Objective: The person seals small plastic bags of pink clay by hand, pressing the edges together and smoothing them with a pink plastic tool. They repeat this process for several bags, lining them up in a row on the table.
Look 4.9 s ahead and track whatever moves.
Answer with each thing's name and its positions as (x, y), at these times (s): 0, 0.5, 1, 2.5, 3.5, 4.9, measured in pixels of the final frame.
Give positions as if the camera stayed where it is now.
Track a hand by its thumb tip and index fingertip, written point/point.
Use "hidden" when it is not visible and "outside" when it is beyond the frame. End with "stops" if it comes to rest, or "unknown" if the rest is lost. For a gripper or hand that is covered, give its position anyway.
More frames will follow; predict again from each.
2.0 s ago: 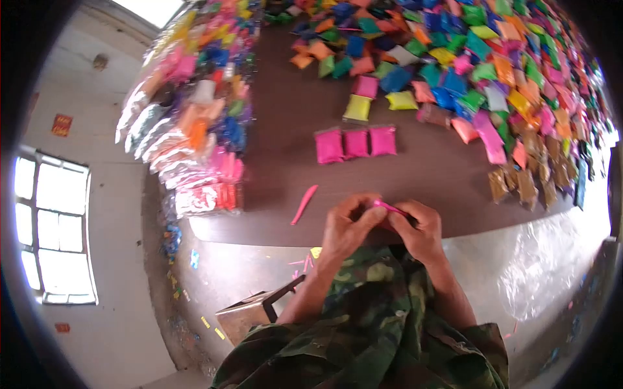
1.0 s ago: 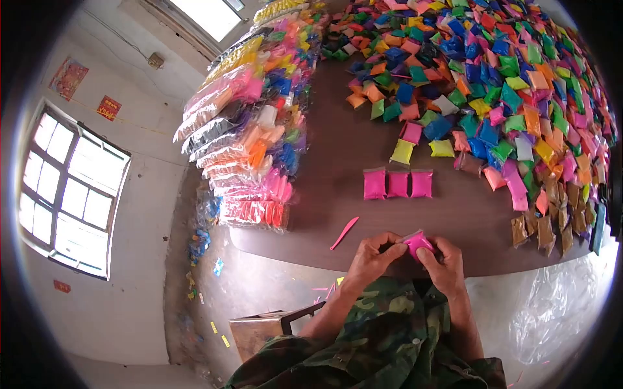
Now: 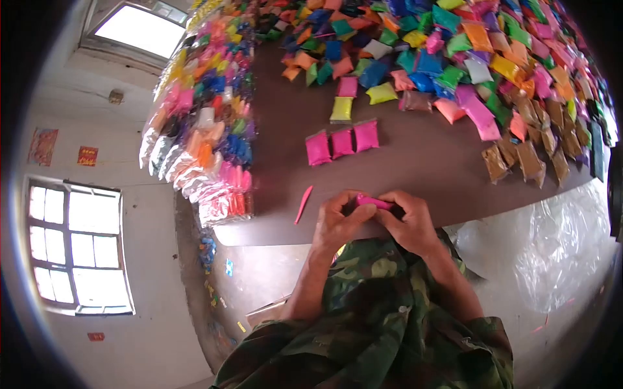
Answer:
left hand: (371, 205)/(369, 199) (367, 203)/(366, 202) (368, 203)/(367, 199) (352, 210)/(353, 211) (350, 203)/(353, 202) (357, 199)/(359, 196)

